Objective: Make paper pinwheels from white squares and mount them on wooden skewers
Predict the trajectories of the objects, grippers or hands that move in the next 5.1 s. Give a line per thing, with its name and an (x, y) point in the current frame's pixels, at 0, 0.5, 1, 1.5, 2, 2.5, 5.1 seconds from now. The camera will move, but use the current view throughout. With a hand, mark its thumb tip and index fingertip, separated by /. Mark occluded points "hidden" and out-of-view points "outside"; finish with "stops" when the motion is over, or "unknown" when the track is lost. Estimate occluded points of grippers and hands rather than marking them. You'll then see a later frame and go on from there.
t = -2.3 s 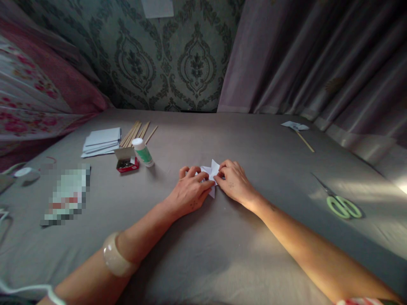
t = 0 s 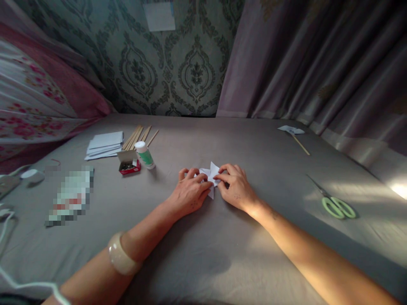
left hand: (211, 189)/(214, 187) (210, 188)/(214, 186) (206, 182)/(209, 184) (189, 168)/(193, 170) (186, 167)/(190, 168) (187, 168)/(190, 170) (116, 169)/(124, 162)
right hand: (222, 181)/(213, 180) (217, 182)/(211, 184) (214, 182)/(211, 185) (214, 177)/(213, 184) (222, 172)/(212, 174) (214, 180)/(208, 184) (238, 176)/(233, 175)

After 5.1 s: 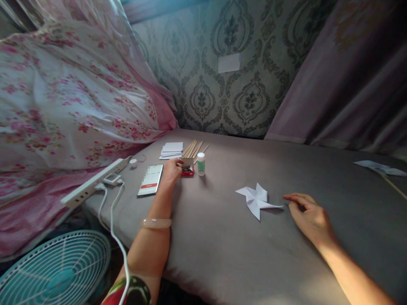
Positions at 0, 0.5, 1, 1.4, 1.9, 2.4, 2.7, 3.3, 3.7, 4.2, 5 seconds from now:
white paper pinwheel: (256, 200) (256, 200) (256, 200) (256, 200) (256, 200) (256, 200) (256, 200) (257, 197) (262, 195) (277, 197) (282, 196)
small metal thumbtack: hidden hidden hidden (199, 149) (268, 192) (274, 199) (287, 194) (279, 195) (288, 195) (280, 203) (285, 199)
left hand: (179, 168)/(184, 164) (187, 170)/(189, 170) (186, 166)/(187, 167) (200, 150)/(200, 151) (270, 192)/(266, 195) (274, 201)/(270, 204) (249, 180)/(250, 182) (246, 187)/(248, 186) (259, 183)/(253, 181) (275, 186)/(268, 189) (281, 196)/(278, 192)
right hand: (292, 203)/(283, 200) (290, 203)/(281, 201) (289, 203)/(280, 201) (295, 197)/(285, 192) (278, 205)/(273, 201) (280, 203)/(274, 205) (289, 196)/(285, 197) (281, 197)/(278, 197) (292, 199)/(288, 199) (283, 205)/(281, 206) (291, 203)/(287, 203)

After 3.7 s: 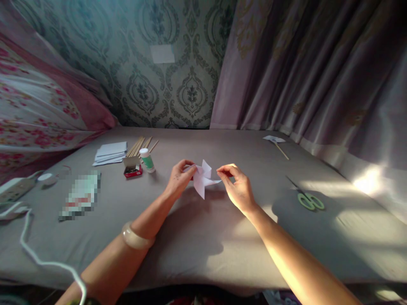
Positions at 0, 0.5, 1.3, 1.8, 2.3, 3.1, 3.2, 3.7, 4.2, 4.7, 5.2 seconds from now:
white paper pinwheel: (203, 177) (209, 175) (213, 172) (214, 171) (213, 172) (214, 171) (214, 171) (216, 171) (215, 172) (215, 176) (214, 177)
small metal thumbtack: (218, 171) (212, 179) (214, 175) (216, 174) (215, 174) (215, 175) (216, 175) hidden hidden hidden hidden
left hand: (198, 168)/(196, 167) (205, 166)/(204, 170) (211, 173)/(211, 171) (214, 175)/(217, 169) (214, 174)/(217, 169) (214, 175)/(217, 171) (214, 175)/(217, 170) (216, 176)/(217, 171) (215, 177)/(217, 171) (215, 178)/(216, 174) (213, 179)/(215, 178)
right hand: (220, 173)/(218, 174) (214, 179)/(213, 181) (218, 176)/(217, 177) (218, 176)/(218, 176) (218, 176)/(217, 176) (218, 175)/(218, 178) (218, 175)/(218, 178) (217, 176)/(217, 178) (216, 175)/(223, 163) (215, 177)/(214, 175) (213, 179)/(213, 178)

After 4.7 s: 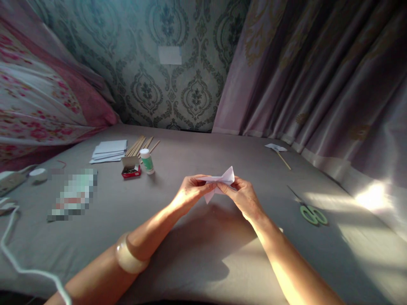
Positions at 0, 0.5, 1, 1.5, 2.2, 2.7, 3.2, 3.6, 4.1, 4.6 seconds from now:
white paper pinwheel: (218, 182) (216, 184) (214, 186) (212, 188) (213, 188) (213, 187) (213, 188) (213, 188) (213, 187) (213, 182)
left hand: (218, 185)/(218, 181) (216, 186)/(217, 184) (215, 187)/(214, 186) (213, 188)/(213, 189) (213, 188)/(213, 189) (214, 188)/(213, 188) (213, 189)/(212, 189) (213, 189)/(212, 189) (213, 187)/(213, 185) (214, 181)/(213, 179)
right hand: (218, 184)/(216, 181) (216, 185)/(215, 184) (213, 186)/(212, 185) (212, 187)/(212, 185) (213, 187)/(212, 187) (212, 187)/(212, 188) (212, 187)/(213, 189) (212, 187)/(212, 189) (213, 185)/(213, 187) (212, 187)/(212, 182)

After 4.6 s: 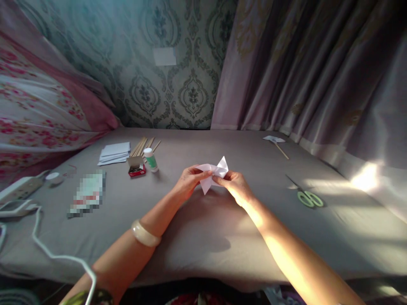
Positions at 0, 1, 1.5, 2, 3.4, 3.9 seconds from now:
white paper pinwheel: (213, 174) (218, 173) (214, 176) (214, 174) (231, 165) (233, 140)
wooden skewer: (156, 147) (156, 147) (154, 147) (140, 120) (201, 163) (203, 164)
left hand: (213, 173)/(213, 172) (144, 149)/(142, 149) (153, 151)/(152, 149) (142, 122)/(140, 121) (207, 161)/(205, 158) (207, 163)/(211, 161)
right hand: (212, 178)/(212, 174) (219, 174)/(221, 174) (215, 174)/(214, 173) (216, 173)/(214, 172) (233, 165)/(231, 164) (234, 139)/(232, 141)

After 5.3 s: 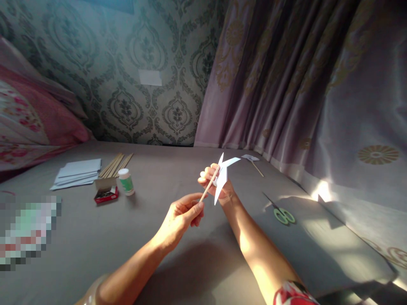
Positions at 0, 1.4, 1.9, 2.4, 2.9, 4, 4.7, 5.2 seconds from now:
white paper pinwheel: (222, 174) (221, 174) (214, 167) (202, 165) (196, 174) (197, 175) (195, 179) (195, 184)
wooden skewer: (206, 191) (206, 193) (198, 191) (192, 189) (188, 202) (188, 204) (188, 207) (189, 212)
left hand: (204, 203)/(208, 197) (205, 205)/(208, 196) (200, 200)/(200, 193) (195, 196)/(195, 190) (196, 201)/(194, 198) (195, 203)/(195, 200) (194, 204)/(194, 203) (193, 206)/(195, 208)
right hand: (214, 168)/(218, 176) (217, 169)/(220, 175) (213, 168)/(213, 168) (203, 164)/(203, 165) (196, 171)/(198, 174) (195, 174)/(196, 177) (191, 174)/(194, 175) (191, 179)/(193, 183)

